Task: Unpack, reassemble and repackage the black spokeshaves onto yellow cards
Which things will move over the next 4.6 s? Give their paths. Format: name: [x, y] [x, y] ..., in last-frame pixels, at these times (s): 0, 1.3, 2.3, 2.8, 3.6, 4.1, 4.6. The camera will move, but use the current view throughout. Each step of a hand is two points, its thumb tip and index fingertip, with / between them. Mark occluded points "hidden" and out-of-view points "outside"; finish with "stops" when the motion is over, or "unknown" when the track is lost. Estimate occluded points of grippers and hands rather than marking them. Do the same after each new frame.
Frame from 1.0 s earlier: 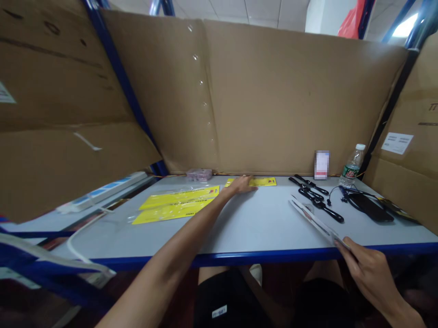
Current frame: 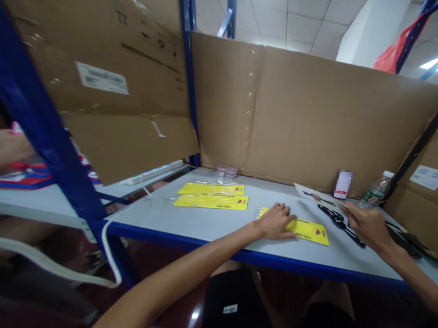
packaged black spokeshave on yellow card: [319, 198] [276, 187] stops
yellow backing card: [297, 227] [297, 218] [291, 209] [299, 213] [314, 217] [311, 219] [308, 216]
clear plastic blister: [289, 224] [286, 214] [278, 204] [286, 210] [298, 219] [293, 218] [291, 221]
black spokeshave: [340, 224] [340, 224] [336, 218] [344, 218] [317, 196] [303, 212] [297, 215]
left hand: [299, 240]/[295, 220] [289, 220]/[288, 213] [281, 215]/[288, 198] [286, 218]/[292, 204] [291, 225]/[295, 213] [286, 221]/[297, 200] [289, 227]/[294, 202]
right hand: [341, 210]/[343, 214] [353, 234]/[356, 232] [347, 233]/[347, 231] [351, 232]/[352, 232] [321, 211]/[324, 210] [307, 220]/[309, 221] [305, 215]/[300, 216]

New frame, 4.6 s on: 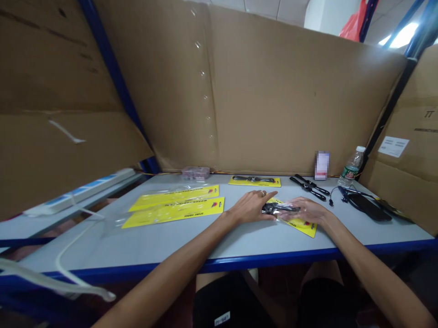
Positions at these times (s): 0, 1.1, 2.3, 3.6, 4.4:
clear plastic blister: [275, 212] [274, 216] [264, 227] [266, 226] [271, 225]
black spokeshave: [276, 209] [277, 211] [263, 223] [263, 222] [299, 197]
left hand: [274, 218]/[276, 192] [263, 226]/[274, 201] [248, 224]/[248, 225] stops
right hand: [288, 205]/[283, 206] [292, 216]/[286, 218] [285, 227]/[279, 223] [286, 231]/[281, 222] [314, 184]/[321, 189]

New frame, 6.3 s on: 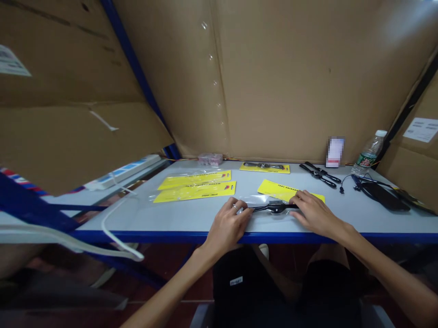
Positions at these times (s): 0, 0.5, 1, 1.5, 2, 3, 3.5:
yellow backing card: [287, 192] [287, 192] [287, 192] [287, 192] [287, 192] [290, 196] [311, 205]
clear plastic blister: [272, 207] [268, 208] [261, 217] [275, 216] [277, 213] [256, 197] [261, 192]
black spokeshave: [276, 207] [276, 209] [308, 188] [293, 200] [278, 198] [259, 193] [262, 191]
left hand: [249, 213]/[254, 213] [251, 216]/[253, 208] [257, 232]/[248, 217] [273, 239]/[277, 232] [276, 233]/[280, 227] [224, 216]/[241, 210] [237, 206]/[236, 198]
right hand: [291, 211]/[291, 207] [288, 211]/[291, 210] [312, 197]/[319, 210] [291, 210]/[294, 216] [278, 211]/[282, 209] [301, 203]/[302, 198] [307, 207]/[315, 203]

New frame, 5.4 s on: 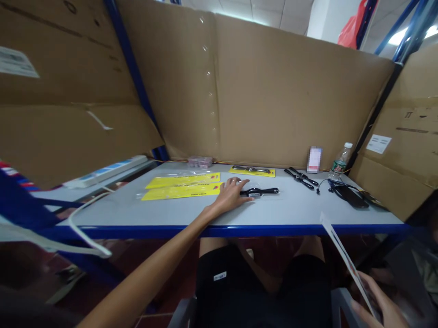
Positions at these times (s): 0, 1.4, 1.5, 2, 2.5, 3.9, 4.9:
yellow backing card: [348, 262] [329, 230] [329, 229] [291, 211] [293, 211] [271, 200] [253, 170]
clear plastic blister: [256, 193] [269, 203] [269, 203] [256, 199] [255, 199] hidden [253, 168]
black spokeshave: [255, 192] [267, 201] [267, 201] [256, 199] [255, 199] hidden [253, 168]
left hand: [254, 197]/[249, 180] [265, 207]/[267, 186] [265, 207]/[267, 186] [265, 210]/[268, 187] [266, 210]/[268, 188] [246, 180]/[248, 180] [230, 172]/[230, 168]
right hand: [352, 296]/[350, 275] [355, 249]/[347, 224] [352, 248]/[346, 224] [309, 229]/[308, 205] [324, 223]/[330, 229] [295, 209]/[299, 214] [275, 177]/[278, 173]

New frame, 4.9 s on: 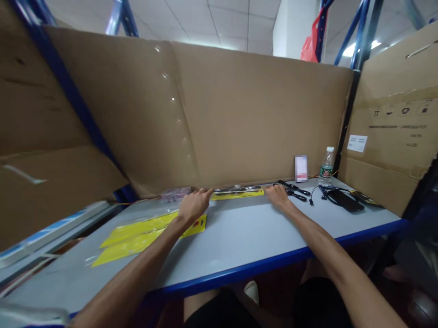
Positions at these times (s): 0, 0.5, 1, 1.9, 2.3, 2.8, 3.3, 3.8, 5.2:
yellow backing card: [237, 193] [235, 205] stops
clear plastic blister: [237, 190] [235, 203] stops
black spokeshave: [237, 190] [235, 202] stops
clear plastic blister: [133, 246] [133, 246] [153, 239] [228, 249] [236, 250] [248, 233] [258, 227] [258, 235] [253, 236]
black spokeshave: [296, 189] [297, 190] [298, 196] [299, 210] [281, 214] [259, 223] [260, 223] [257, 230] [253, 233]
clear plastic blister: [140, 221] [140, 221] [140, 221] [140, 221] [140, 221] [140, 221] [140, 221] [140, 221] [153, 214]
left hand: [213, 199]/[213, 195] [210, 201]/[209, 191] [167, 237]/[168, 227] [226, 254]/[227, 223] [216, 264]/[217, 244] [231, 233]/[233, 225] [246, 225]/[248, 224] [242, 242]/[247, 227] [161, 216]/[160, 208]
right hand: [264, 195]/[267, 189] [279, 197]/[281, 192] unknown

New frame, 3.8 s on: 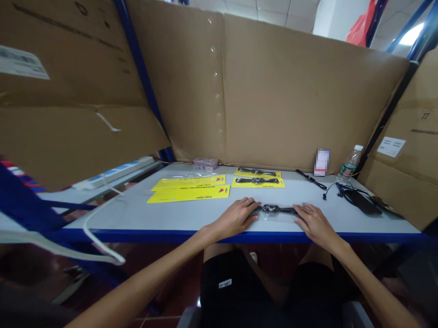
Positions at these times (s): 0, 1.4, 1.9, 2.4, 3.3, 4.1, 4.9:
clear plastic blister: [188, 178] [188, 175] [196, 168] [222, 167] [282, 164] [278, 164] [276, 162]
black spokeshave: [311, 179] [312, 181] [308, 179] [303, 180] [292, 195] [293, 195] [308, 195]
left hand: [257, 215]/[263, 205] [192, 179]/[191, 172] [189, 182]/[189, 173] unknown
right hand: [295, 218]/[290, 206] [318, 183]/[318, 185] [308, 183]/[312, 179] [303, 186]/[305, 181] [302, 199]/[295, 190] [304, 198]/[300, 197] [307, 201]/[307, 196]

